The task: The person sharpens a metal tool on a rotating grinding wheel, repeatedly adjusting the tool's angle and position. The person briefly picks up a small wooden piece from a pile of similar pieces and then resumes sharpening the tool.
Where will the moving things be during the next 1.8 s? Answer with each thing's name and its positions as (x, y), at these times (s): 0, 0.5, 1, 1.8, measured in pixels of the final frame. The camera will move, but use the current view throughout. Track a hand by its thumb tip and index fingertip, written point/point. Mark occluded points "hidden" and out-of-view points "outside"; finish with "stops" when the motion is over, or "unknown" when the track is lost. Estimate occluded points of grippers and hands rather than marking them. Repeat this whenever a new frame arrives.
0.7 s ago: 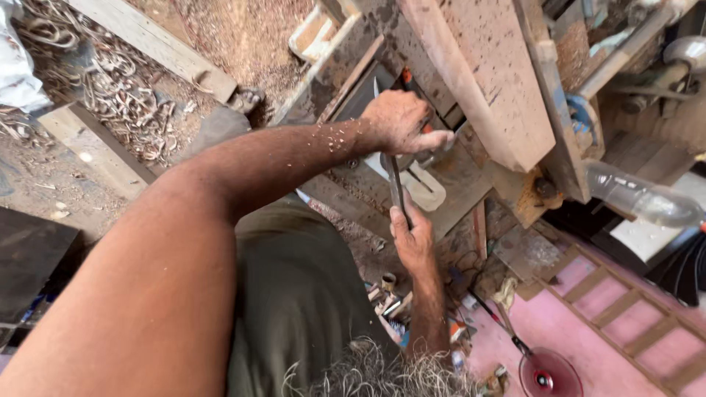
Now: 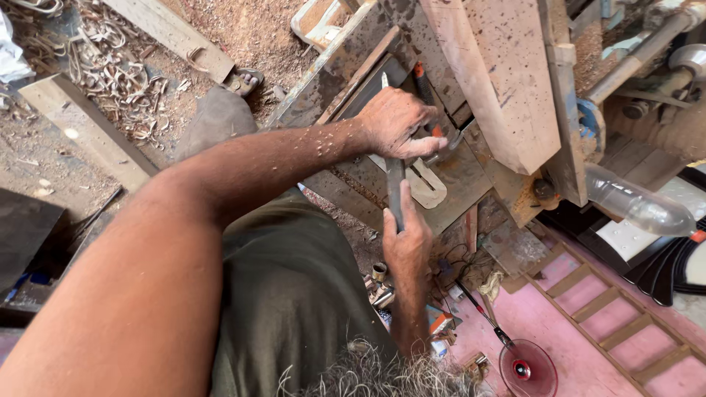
left hand: (434, 149)/(409, 135) (447, 134)/(413, 121) (453, 127)/(418, 116) (436, 146)/(403, 129)

